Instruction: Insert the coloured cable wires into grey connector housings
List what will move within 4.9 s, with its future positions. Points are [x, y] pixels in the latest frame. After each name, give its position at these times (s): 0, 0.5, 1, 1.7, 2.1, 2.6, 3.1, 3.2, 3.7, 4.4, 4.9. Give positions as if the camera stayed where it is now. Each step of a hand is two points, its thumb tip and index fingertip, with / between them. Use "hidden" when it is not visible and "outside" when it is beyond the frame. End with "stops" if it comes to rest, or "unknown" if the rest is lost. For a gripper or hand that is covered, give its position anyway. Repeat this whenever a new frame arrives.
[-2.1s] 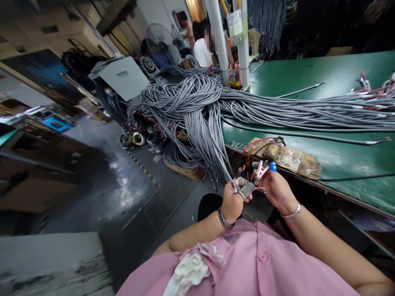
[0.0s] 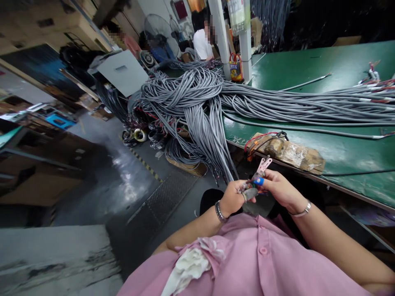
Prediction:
grey cables with coloured wire ends: [243, 187] [238, 183] [238, 182] [233, 178] [239, 175] [241, 174] [241, 183] [243, 184] [240, 184] [237, 179] [241, 179]
left hand: [259, 191]/[256, 199] [254, 186]/[252, 198] [253, 185]/[251, 197] [251, 183]/[248, 190] [259, 181]/[256, 189] [260, 177]/[258, 187] [258, 188]/[254, 199] [259, 190]/[255, 200] [257, 187]/[253, 198] [257, 178]/[257, 191] [258, 178]/[258, 190]
right hand: [255, 181]/[256, 181] [252, 183]/[253, 184] [252, 182]/[254, 183] [275, 162]/[262, 170] [270, 160]/[260, 165] [269, 160]/[260, 164] [265, 181]/[261, 184] [260, 185]/[259, 187] [258, 187]/[260, 188] [272, 161]/[260, 169] [274, 157]/[258, 163]

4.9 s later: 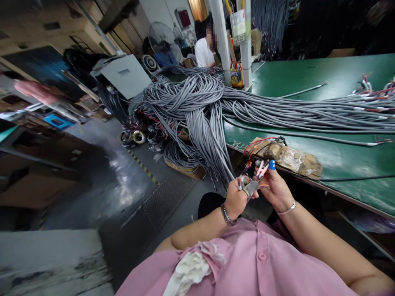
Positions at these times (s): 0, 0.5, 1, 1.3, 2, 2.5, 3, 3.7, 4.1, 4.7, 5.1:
grey cables with coloured wire ends: [241, 183] [236, 186] [238, 184] [238, 185] [245, 190] [240, 186] [239, 184] [242, 190] [237, 187] [230, 183] [225, 179]
left hand: [257, 182]/[257, 193] [253, 185]/[253, 197] [253, 180]/[255, 190] [253, 183]/[254, 193] [260, 198]/[257, 200] [256, 191]/[254, 200] [254, 187]/[254, 198] [253, 193]/[252, 199] [251, 189]/[250, 197] [245, 184]/[246, 192] [242, 181]/[241, 187]
right hand: [273, 161]/[257, 167] [272, 163]/[259, 168] [269, 163]/[261, 168] [273, 164]/[263, 168] [255, 188]/[254, 188] [257, 188]/[257, 189] [258, 187]/[257, 190] [254, 186]/[254, 188] [253, 188]/[252, 190] [253, 189]/[254, 191] [255, 192]/[257, 195]

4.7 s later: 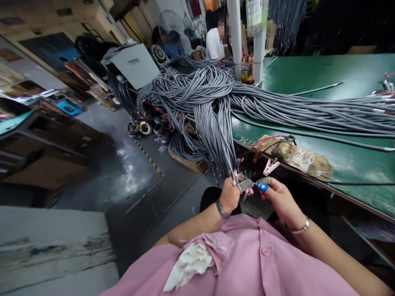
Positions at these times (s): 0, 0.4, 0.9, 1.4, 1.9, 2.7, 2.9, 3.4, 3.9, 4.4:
grey cables with coloured wire ends: [236, 178] [231, 174] [244, 174] [245, 177] [243, 177] [244, 181] [243, 181] [248, 187] [243, 180] [246, 180]
left hand: [251, 180]/[252, 188] [249, 177]/[247, 183] [265, 181]/[262, 188] [265, 182]/[261, 192] [260, 178]/[259, 188] [262, 180]/[259, 192] [260, 181]/[257, 193] [264, 193]/[261, 199] [261, 184]/[257, 195] [263, 179]/[262, 190]
right hand: [259, 186]/[260, 189] [261, 189]/[262, 192] [277, 161]/[265, 166] [282, 161]/[269, 166] [279, 161]/[270, 166] [281, 161]/[270, 166] [282, 162]/[268, 169] [259, 184]/[259, 185] [281, 167]/[268, 173] [281, 162]/[266, 166]

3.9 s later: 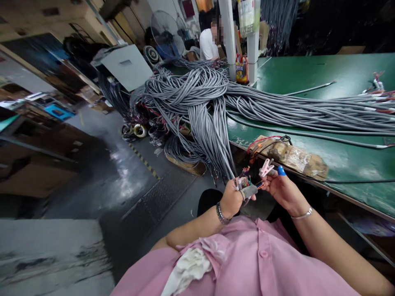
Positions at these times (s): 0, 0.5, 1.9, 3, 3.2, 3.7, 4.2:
left hand: [257, 186]/[254, 197] [259, 181]/[259, 191] [260, 192]/[259, 196] [252, 183]/[253, 193] [251, 183]/[252, 190] [257, 181]/[259, 187] [260, 180]/[261, 188]
right hand: [277, 168]/[264, 175] [277, 162]/[262, 167] [262, 183]/[259, 182] [254, 181]/[253, 183] [257, 180]/[259, 183] [274, 164]/[263, 171] [274, 162]/[263, 165]

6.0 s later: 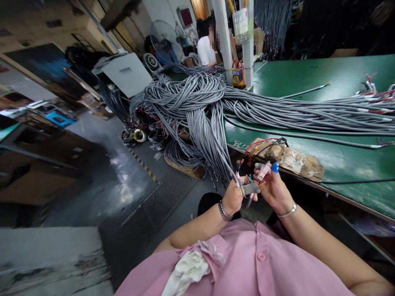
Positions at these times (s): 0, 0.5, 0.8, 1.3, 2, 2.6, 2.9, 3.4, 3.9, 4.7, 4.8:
grey cables with coloured wire ends: [238, 179] [235, 188] [237, 186] [237, 187] [250, 196] [252, 205] [256, 201] [239, 207] [254, 194] [244, 200] [241, 207]
left hand: [257, 183]/[259, 192] [251, 186]/[253, 191] [253, 184]/[254, 189] [254, 185]/[254, 193] [257, 198]/[257, 188] [246, 213]/[250, 199] [221, 205]/[225, 195] [249, 214]/[244, 186] [249, 200]/[252, 187] [229, 196]/[236, 190] [240, 203]/[243, 189]
right hand: [275, 164]/[261, 169] [269, 168]/[262, 172] [272, 167]/[261, 173] [274, 165]/[262, 169] [261, 200]/[258, 191] [255, 212]/[251, 205] unknown

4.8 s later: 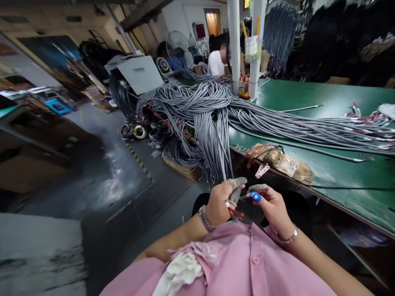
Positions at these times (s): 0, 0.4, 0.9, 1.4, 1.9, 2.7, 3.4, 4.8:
grey cables with coloured wire ends: [239, 199] [254, 204] [255, 212] [231, 190] [230, 186] [229, 185] [227, 184] [235, 177]
left hand: [240, 194]/[243, 183] [253, 203]/[253, 191] [253, 205]/[252, 199] [244, 192]/[241, 196] [247, 188]/[244, 192] [247, 185]/[246, 191] [245, 182]/[242, 188] [256, 182]/[250, 188]

